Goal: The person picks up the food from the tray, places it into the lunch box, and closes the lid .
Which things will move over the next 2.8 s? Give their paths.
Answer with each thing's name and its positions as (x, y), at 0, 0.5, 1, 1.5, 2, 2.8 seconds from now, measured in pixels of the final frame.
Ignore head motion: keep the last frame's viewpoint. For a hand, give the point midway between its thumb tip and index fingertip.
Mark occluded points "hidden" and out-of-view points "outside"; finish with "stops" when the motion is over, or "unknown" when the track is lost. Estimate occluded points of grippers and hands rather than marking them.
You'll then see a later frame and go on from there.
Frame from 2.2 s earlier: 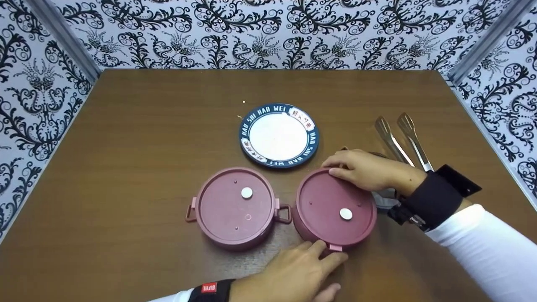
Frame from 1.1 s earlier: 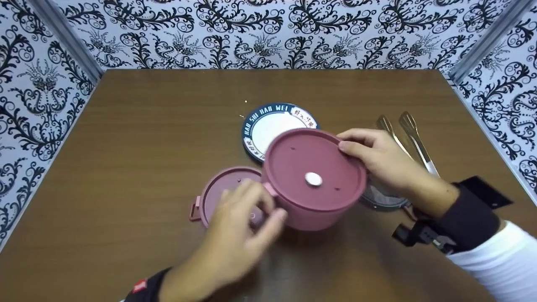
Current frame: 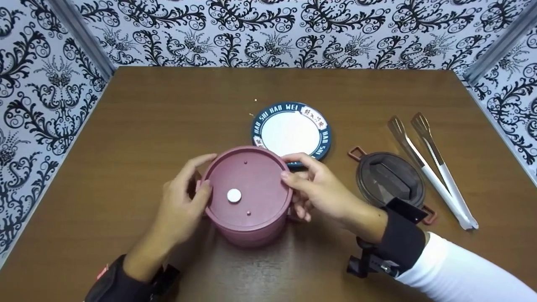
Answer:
pink round container with side tabs: (248, 191) (249, 191) (276, 184) (298, 176) stops
pink round container with loop latches: (250, 238) (250, 238) (274, 231) (293, 220) stops
left hand: (214, 172) (217, 169) (244, 162) (266, 155) (267, 149) (269, 147)
right hand: (280, 169) (283, 170) (308, 165) (328, 157) (332, 156) (333, 152)

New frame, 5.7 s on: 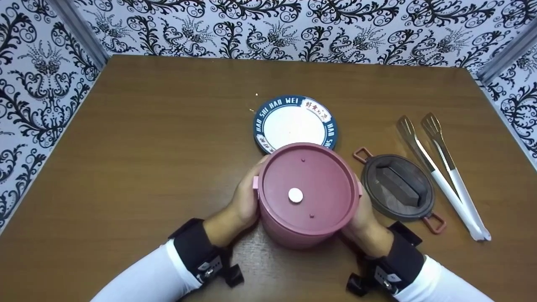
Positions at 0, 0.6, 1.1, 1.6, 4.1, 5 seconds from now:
pink round container with side tabs: (307, 191) (306, 192) (306, 191) (306, 192) (302, 206) (304, 207)
dark translucent lid with handle: (397, 187) (397, 187) (397, 187) (398, 187) (303, 187) (309, 187)

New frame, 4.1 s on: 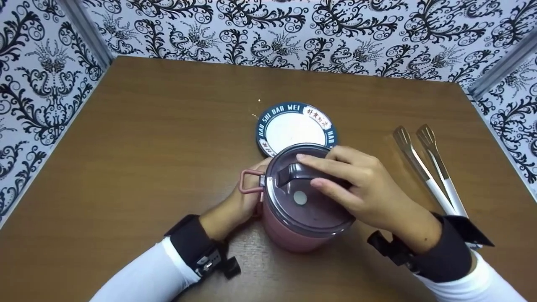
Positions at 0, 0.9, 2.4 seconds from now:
right hand: (312, 172) (343, 154) unknown

